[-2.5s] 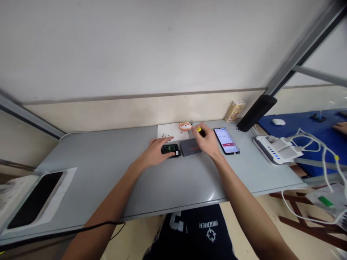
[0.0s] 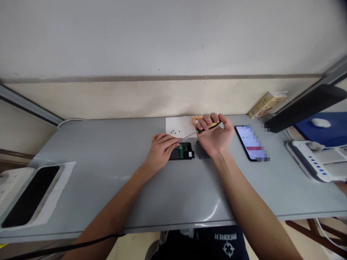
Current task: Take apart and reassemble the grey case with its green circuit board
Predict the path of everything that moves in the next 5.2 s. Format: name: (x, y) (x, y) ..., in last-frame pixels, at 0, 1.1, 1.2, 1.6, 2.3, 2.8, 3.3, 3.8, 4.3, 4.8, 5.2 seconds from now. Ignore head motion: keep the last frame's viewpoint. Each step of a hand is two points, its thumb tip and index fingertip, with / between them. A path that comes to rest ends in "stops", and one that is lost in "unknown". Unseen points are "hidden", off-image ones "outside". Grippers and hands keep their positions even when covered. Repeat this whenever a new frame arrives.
black and yellow screwdriver: (204, 129) (190, 135) (190, 135) (179, 136) (188, 130) (189, 130) (187, 131) (184, 132) (178, 127) (185, 126) (186, 127)
left hand: (178, 143)/(182, 141) (167, 144)/(173, 145) (168, 144)/(174, 146) (169, 144)/(175, 146) (172, 144)/(174, 143) (173, 142)/(174, 142) (169, 143)/(174, 145) stops
right hand: (219, 114)/(218, 125) (199, 122)/(201, 132) (199, 122)/(201, 132) (180, 122)/(186, 132) (196, 112)/(199, 124) (197, 112)/(200, 125) (193, 115)/(196, 126) (187, 114)/(192, 126) (182, 110)/(173, 117) (190, 110)/(182, 118) (181, 115)/(188, 122)

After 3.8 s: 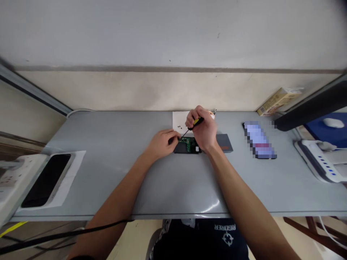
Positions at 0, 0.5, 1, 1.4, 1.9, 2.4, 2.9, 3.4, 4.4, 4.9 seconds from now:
black and yellow screwdriver: (194, 125) (188, 120) (195, 119) (196, 120) (199, 120) stops
right hand: (199, 107)/(201, 120) (194, 102)/(184, 109) (202, 103)/(192, 111) (192, 107)/(197, 115) stops

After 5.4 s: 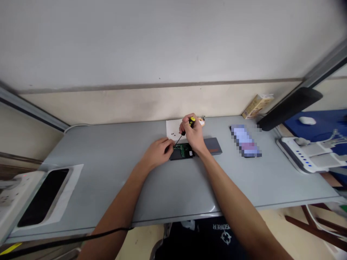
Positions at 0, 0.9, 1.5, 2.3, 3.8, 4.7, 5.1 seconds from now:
black and yellow screwdriver: (188, 126) (206, 152) (211, 123) (201, 128) (202, 130) (206, 130) (215, 132)
grey case cover: (212, 146) (198, 152) (193, 150) (189, 143) (190, 143) (190, 143) (192, 145)
case base with green circuit board: (182, 151) (183, 153) (186, 151) (189, 148) (190, 149) (189, 149) hidden
left hand: (172, 146)/(176, 147) (181, 162)/(179, 140) (186, 161)/(185, 149) (179, 142)/(179, 148) (177, 149)/(181, 149) (182, 149)/(186, 148) (188, 148)/(191, 147)
right hand: (187, 116)/(186, 121) (205, 161)/(194, 147) (222, 113)/(209, 121) (205, 122)/(200, 128) (205, 123)/(202, 130) (210, 123)/(207, 128) (218, 125)/(218, 129)

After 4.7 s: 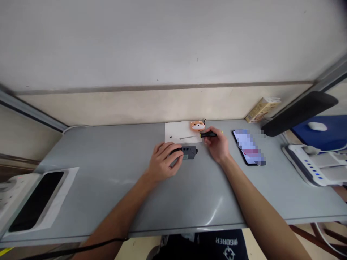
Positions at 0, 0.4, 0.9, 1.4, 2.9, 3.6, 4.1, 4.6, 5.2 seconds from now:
black and yellow screwdriver: (206, 135) (216, 138) (216, 139) (204, 133) (207, 133) (204, 137) (204, 138) (199, 135) (194, 135)
left hand: (180, 155)/(184, 155) (186, 154)/(190, 154) (187, 155)/(192, 152) (186, 156)/(193, 153) (183, 167)/(183, 148) (171, 143)/(177, 148) (172, 151)/(178, 147) (174, 153)/(179, 149) (171, 154)/(174, 148)
right hand: (211, 128)/(208, 133) (220, 131)/(219, 135) (219, 131)/(219, 135) (209, 126)/(206, 132) (212, 126)/(209, 132) (210, 131)/(207, 136) (209, 132)/(206, 136) (203, 129)/(199, 133) (200, 130)/(193, 134)

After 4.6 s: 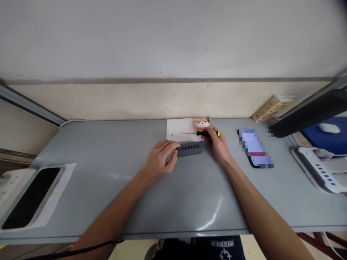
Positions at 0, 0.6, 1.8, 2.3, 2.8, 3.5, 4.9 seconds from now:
black and yellow screwdriver: (203, 134) (198, 134) (222, 134) (227, 133) (229, 131) (229, 130) (227, 166)
grey case cover: (190, 149) (185, 149) (193, 150) (195, 149) (196, 151) (198, 152) (191, 153)
left hand: (176, 152)/(182, 148) (173, 153)/(177, 147) (188, 152)/(196, 145) (188, 152)/(198, 145) (189, 150)/(197, 145) (193, 151)/(201, 147) (182, 150)/(183, 145)
right hand: (208, 127)/(204, 132) (205, 128)/(197, 132) (225, 127)/(224, 132) (233, 125)/(232, 130) (235, 124)/(233, 128) (235, 124)/(234, 128) (236, 156)/(227, 165)

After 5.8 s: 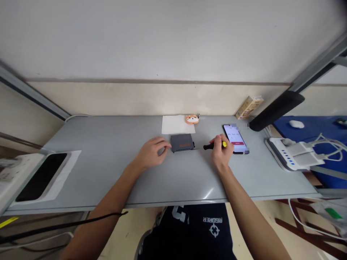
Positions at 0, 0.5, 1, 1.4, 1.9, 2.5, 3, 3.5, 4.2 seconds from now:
black and yellow screwdriver: (210, 147) (204, 148) (199, 146) (202, 144) (209, 139) (208, 124) (199, 132) (193, 141) (204, 133)
grey case cover: (182, 142) (182, 142) (182, 142) (182, 142) (182, 142) (180, 143) (174, 146) (174, 147) (177, 146)
left hand: (167, 146)/(171, 148) (170, 149)/(176, 145) (173, 154)/(175, 150) (173, 147)/(174, 150) (169, 126)/(170, 128) (178, 144)/(181, 135) (172, 134)/(181, 137) (173, 135)/(180, 138) (186, 149)/(188, 144)
right hand: (218, 136)/(211, 146) (211, 138)/(205, 147) (205, 137)/(199, 145) (209, 133)/(202, 142) (220, 130)/(211, 137) (216, 113)/(208, 122) (204, 120)/(200, 132) (193, 127)/(193, 140) (206, 120)/(204, 132)

